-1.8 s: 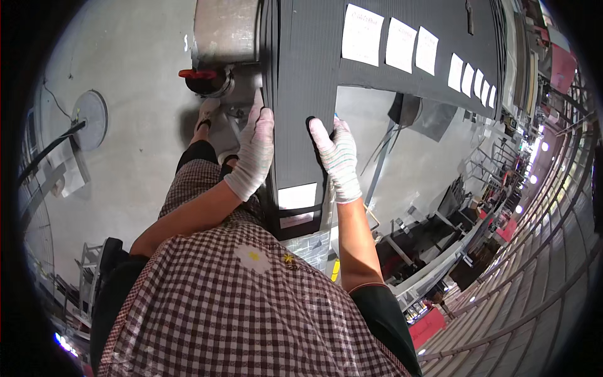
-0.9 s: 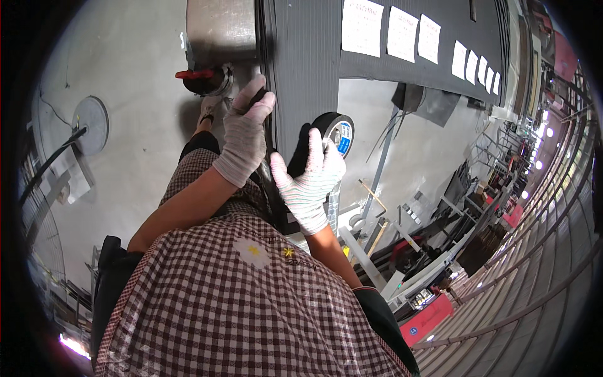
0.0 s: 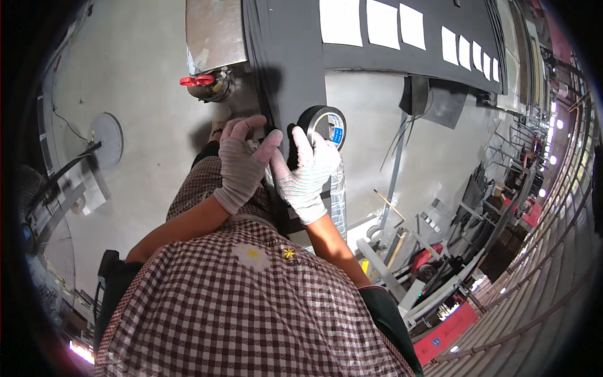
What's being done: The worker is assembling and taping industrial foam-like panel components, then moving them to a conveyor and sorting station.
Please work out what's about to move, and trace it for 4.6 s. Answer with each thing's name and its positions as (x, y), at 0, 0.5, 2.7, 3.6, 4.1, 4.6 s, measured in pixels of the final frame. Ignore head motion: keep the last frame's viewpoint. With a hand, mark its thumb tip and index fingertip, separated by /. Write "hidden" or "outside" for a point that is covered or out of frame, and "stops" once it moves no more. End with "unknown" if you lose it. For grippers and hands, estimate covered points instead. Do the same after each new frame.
bundle of dark gray foam strips: (294, 85) (285, 70) (273, 26) (282, 32) (293, 13) (286, 64)
black tape roll with blue core: (323, 129) (321, 129) (330, 160) (334, 165) (335, 170) (345, 163)
right hand: (279, 151)/(299, 127) (273, 155)/(291, 132) (284, 190)/(305, 172) (281, 190)/(303, 173) (279, 197)/(303, 178) (317, 193)/(324, 177)

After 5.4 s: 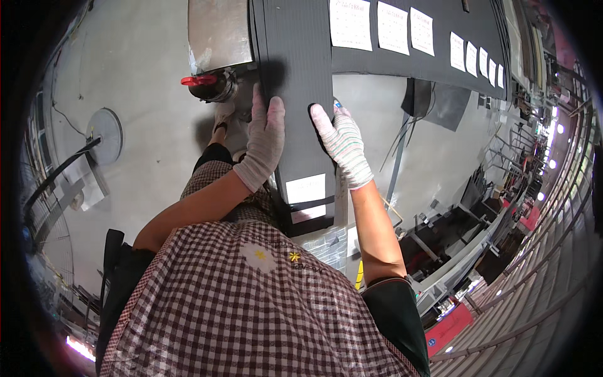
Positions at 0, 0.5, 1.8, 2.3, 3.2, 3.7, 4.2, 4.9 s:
bundle of dark gray foam strips: (297, 85) (298, 84) (305, 94) (302, 81) (299, 60) (303, 62) (306, 84) (298, 109)
black tape roll with blue core: (337, 106) hidden hidden (351, 90) (292, 115) hidden hidden hidden
left hand: (279, 100)/(258, 83) (275, 71)/(252, 59) (262, 100)/(263, 101) (280, 118)/(287, 113) (282, 112)/(284, 90) (299, 122)/(312, 96) (285, 90)/(277, 77) (280, 104)/(259, 89)
right hand: (313, 110)/(326, 102) (308, 101)/(322, 102) (332, 96)/(349, 93) (274, 117)/(305, 90) (277, 130)/(317, 89) (345, 106)/(348, 103) (342, 113)/(337, 100) (317, 108)/(321, 108)

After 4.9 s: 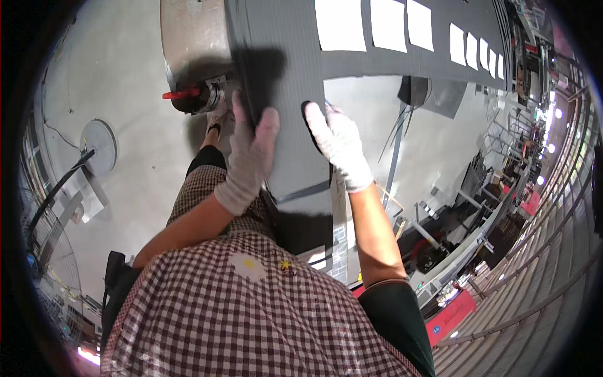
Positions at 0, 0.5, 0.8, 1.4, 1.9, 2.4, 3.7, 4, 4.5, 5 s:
bundle of dark gray foam strips: (287, 108) (289, 103) (280, 60) (271, 81) (271, 81) (271, 81) (282, 102) (285, 101) (287, 109) (290, 108)
black tape roll with blue core: hidden hidden hidden (360, 117) (406, 17) stops
left hand: (267, 105)/(245, 90) (273, 127)/(250, 102) (264, 104)/(227, 70) (233, 97)/(212, 70) unknown
right hand: (307, 107)/(312, 105) (298, 125)/(314, 113) (292, 119)/(304, 98) (355, 127)/(362, 112) (400, 38)/(426, 10) (330, 140)/(340, 125) (311, 108)/(299, 98) (299, 126)/(304, 106) (360, 81)/(358, 70) (318, 108)/(317, 100)

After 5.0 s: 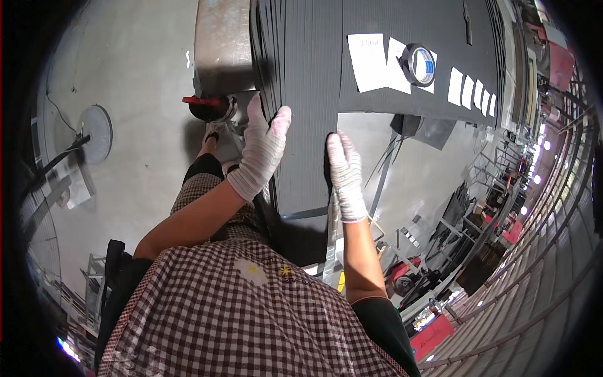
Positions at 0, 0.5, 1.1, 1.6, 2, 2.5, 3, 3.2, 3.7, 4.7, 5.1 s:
bundle of dark gray foam strips: (303, 132) (293, 135) (295, 143) (298, 142) (295, 140) (292, 150) (293, 148) (291, 148) (289, 150) (291, 142) (287, 152)
left hand: (283, 113)/(262, 93) (277, 164)/(262, 135) (281, 128)/(257, 98) (281, 147)/(266, 119) (281, 131)/(251, 99) (288, 110)/(250, 80) (284, 112)/(254, 82) (283, 122)/(257, 91) (281, 158)/(256, 125) (289, 122)/(254, 85) (272, 122)/(246, 97)
right hand: (332, 136)/(329, 127) (321, 142)/(315, 130) (307, 155)/(312, 133) (317, 141)/(315, 126) (308, 150)/(309, 140) (306, 137)/(308, 123) (307, 141)/(312, 124) (300, 147)/(309, 124) (307, 146)/(317, 126) (293, 162)/(318, 116) (296, 154)/(315, 121)

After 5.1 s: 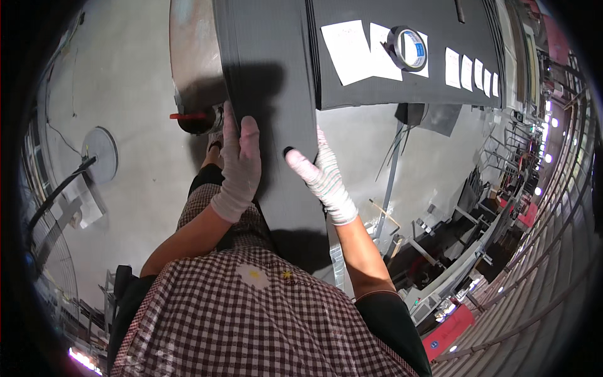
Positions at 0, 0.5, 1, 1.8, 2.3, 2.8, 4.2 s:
bundle of dark gray foam strips: (281, 156) (287, 162) (283, 168) stops
left hand: (261, 127)/(234, 104) (275, 166)/(250, 140) (259, 144)/(235, 120) (268, 133)/(237, 107) (273, 116)/(252, 94) (275, 179)/(253, 151) (268, 132)/(239, 105)
right hand: (288, 158)/(308, 122) (291, 177)/(302, 145) (304, 160)/(311, 137) (297, 157)/(308, 132) (292, 151)/(309, 120) (304, 194)/(323, 162) (304, 142)/(312, 120)

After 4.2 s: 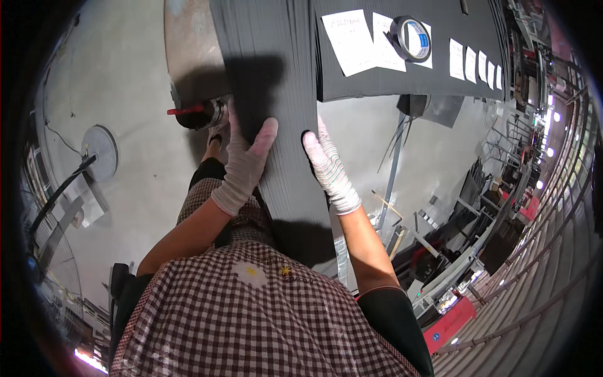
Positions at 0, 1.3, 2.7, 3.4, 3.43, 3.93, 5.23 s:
bundle of dark gray foam strips: (285, 160) (291, 170) (287, 174) (290, 172) stops
left hand: (268, 123)/(238, 96) (258, 135)/(240, 117) (247, 131)/(240, 115) (260, 116)/(242, 102) (260, 116)/(242, 102) (257, 121)/(237, 103) (264, 105)/(243, 92)
right hand: (306, 133)/(314, 109) (311, 129)/(309, 118) (306, 146)/(308, 125) (309, 130)/(306, 113) (309, 130)/(305, 112) (312, 126)/(301, 113) (307, 131)/(306, 109)

